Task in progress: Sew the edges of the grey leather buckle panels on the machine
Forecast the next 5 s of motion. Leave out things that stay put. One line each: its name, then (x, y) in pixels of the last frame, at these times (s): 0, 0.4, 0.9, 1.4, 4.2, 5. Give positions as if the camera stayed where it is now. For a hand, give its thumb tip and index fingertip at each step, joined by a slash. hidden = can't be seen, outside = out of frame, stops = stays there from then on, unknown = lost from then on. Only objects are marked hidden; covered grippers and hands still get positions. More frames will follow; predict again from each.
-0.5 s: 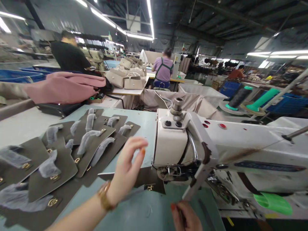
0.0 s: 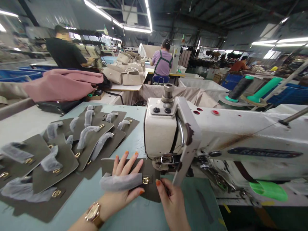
grey leather buckle panel with wrapped handle: (130, 180) (121, 180) (121, 173) (121, 172) (126, 157) (129, 167)
small dark thread snips: hidden hidden hidden (167, 191) (167, 175) (166, 178)
left hand: (143, 185)/(143, 162) (148, 182)/(151, 165) (149, 175)/(150, 162) (145, 174)/(149, 164) (144, 167)/(143, 165) (153, 170)/(147, 191)
right hand: (157, 180)/(158, 194) (157, 180)/(156, 194) (157, 174)/(155, 186) (157, 182)/(151, 195) (158, 166)/(156, 186) (158, 169)/(156, 185)

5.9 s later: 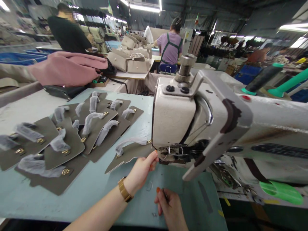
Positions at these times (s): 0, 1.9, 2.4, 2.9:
grey leather buckle panel with wrapped handle: (132, 153) (131, 193) (152, 195) (151, 197)
small dark thread snips: (167, 196) (161, 169) (170, 167) (171, 197)
left hand: (158, 153)/(157, 163) (161, 152)/(160, 152) (158, 154)/(161, 152) (148, 181)/(151, 166)
right hand: (158, 187)/(156, 203) (153, 162)/(154, 177) (160, 165)/(162, 173) (160, 189)/(162, 205)

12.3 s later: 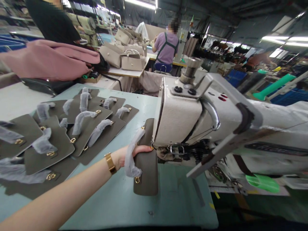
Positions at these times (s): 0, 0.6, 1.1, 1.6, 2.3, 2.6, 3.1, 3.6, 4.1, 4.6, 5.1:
grey leather buckle panel with wrapped handle: (147, 157) (146, 157) (154, 168) (153, 167) (152, 166) (152, 163) (149, 157) (145, 155) (145, 158) (141, 157) (141, 157)
small dark thread snips: hidden hidden hidden hidden hidden hidden (170, 166) (169, 170) (171, 181) (168, 180) (171, 181)
left hand: (151, 150)/(155, 153) (152, 150)/(154, 153) (155, 156)/(155, 151) (157, 157)/(155, 152) (158, 155)/(158, 151) (159, 152)/(158, 151) unknown

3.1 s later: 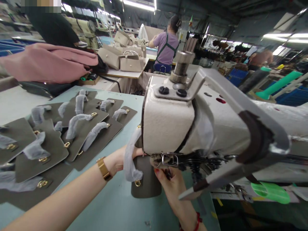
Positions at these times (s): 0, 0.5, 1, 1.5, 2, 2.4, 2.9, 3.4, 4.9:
grey leather buckle panel with wrapped handle: (146, 162) (141, 160) (140, 164) (137, 163) (137, 163) (136, 161) (135, 153) (133, 147) (127, 165)
small dark thread snips: (168, 173) (167, 177) (168, 190) (165, 190) (168, 190) (167, 188) (165, 175) (159, 187) (177, 188)
right hand: (157, 167)/(154, 172) (153, 172)/(152, 183) (153, 181)/(152, 206) (154, 182)/(153, 206) (155, 181)/(155, 205) (155, 180)/(156, 202) (156, 168)/(153, 187) (150, 182)/(144, 192) (166, 177)/(162, 188)

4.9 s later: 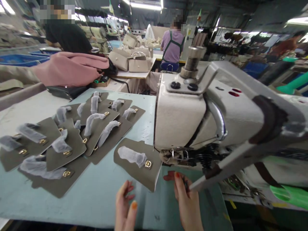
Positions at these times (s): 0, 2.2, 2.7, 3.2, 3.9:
grey leather buckle panel with wrapped handle: (137, 160) (123, 154) (126, 145) (124, 143) (123, 147)
small dark thread snips: (186, 184) (171, 174) (172, 170) (172, 169) (173, 175)
right hand: (175, 174)/(171, 184) (163, 167)/(154, 181) (163, 159)/(154, 170) (164, 158)/(155, 166) (163, 166)/(155, 176)

